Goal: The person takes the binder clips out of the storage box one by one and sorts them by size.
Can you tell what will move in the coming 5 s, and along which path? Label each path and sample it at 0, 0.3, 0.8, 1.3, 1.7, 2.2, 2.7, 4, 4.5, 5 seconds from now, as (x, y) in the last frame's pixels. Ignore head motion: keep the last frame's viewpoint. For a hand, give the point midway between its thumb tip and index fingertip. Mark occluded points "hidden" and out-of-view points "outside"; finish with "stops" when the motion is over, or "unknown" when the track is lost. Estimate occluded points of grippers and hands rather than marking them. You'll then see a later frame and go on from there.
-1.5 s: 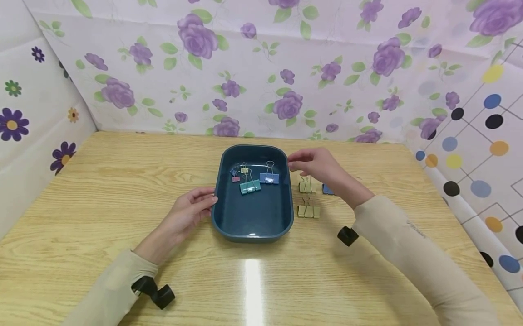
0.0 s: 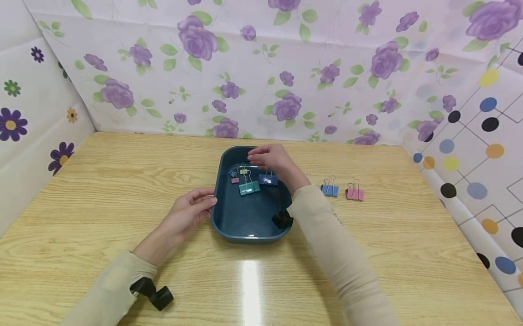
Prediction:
large teal binder clip: (249, 187) (249, 187) (249, 187) (248, 187) (246, 185) (244, 176) (253, 169) (317, 186) (331, 201) (334, 213)
right hand: (247, 156) (245, 164) (243, 169) (242, 171) (242, 167) (242, 158) (251, 151) (314, 166) (328, 183) (331, 194)

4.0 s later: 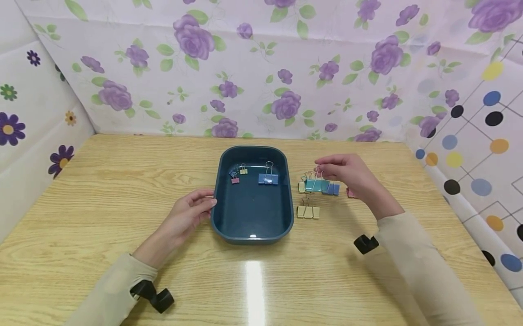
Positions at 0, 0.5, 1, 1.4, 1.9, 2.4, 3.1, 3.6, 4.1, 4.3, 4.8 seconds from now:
large teal binder clip: (317, 185) (332, 200) (334, 212) stops
right hand: (314, 165) (329, 182) (331, 193) (332, 194) (332, 185) (312, 173) (285, 157) (268, 157) (264, 158) (262, 160) (253, 170)

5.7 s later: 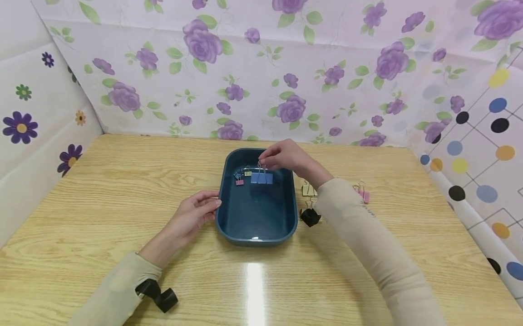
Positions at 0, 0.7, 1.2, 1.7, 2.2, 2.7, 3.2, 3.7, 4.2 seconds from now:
large blue binder clip: (261, 177) (281, 172) (307, 178) (335, 183) (358, 194) (364, 212) (367, 217) stops
right hand: (257, 161) (277, 155) (300, 160) (326, 164) (350, 175) (356, 191) (359, 197) (361, 197) (367, 177)

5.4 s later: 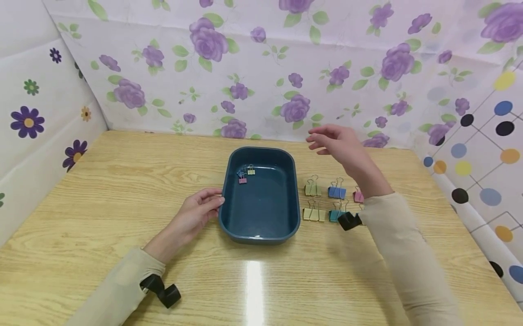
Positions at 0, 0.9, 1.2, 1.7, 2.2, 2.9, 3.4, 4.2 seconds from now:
right hand: (307, 134) (254, 136) (244, 146) (239, 159) (241, 165) (240, 170) (237, 176) (235, 164)

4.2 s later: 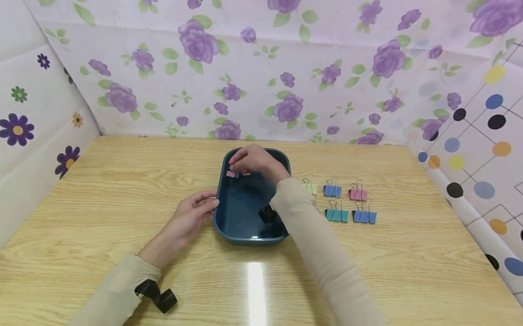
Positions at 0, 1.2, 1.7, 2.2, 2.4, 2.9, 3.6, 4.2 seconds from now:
small pink binder clip: (230, 174) (267, 179) (293, 192) (309, 216) (311, 228) (310, 237) stops
right hand: (228, 166) (264, 169) (290, 183) (304, 206) (307, 216) (306, 227) (304, 226) (307, 215)

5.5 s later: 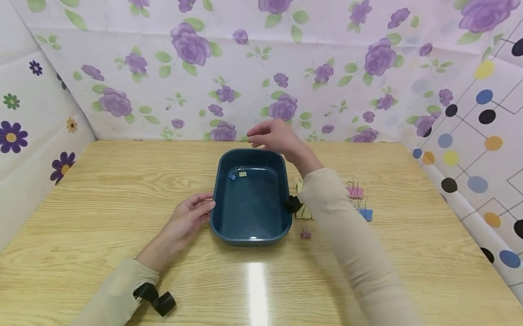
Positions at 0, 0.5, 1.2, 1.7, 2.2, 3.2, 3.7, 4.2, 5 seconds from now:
small yellow binder clip: (243, 174) (243, 174) (243, 174) (241, 174) (240, 176) (235, 161) (230, 146) (255, 171) (292, 196)
right hand: (245, 139) (236, 151) (236, 160) (238, 165) (238, 169) (232, 154) (229, 139) (251, 163) (288, 187)

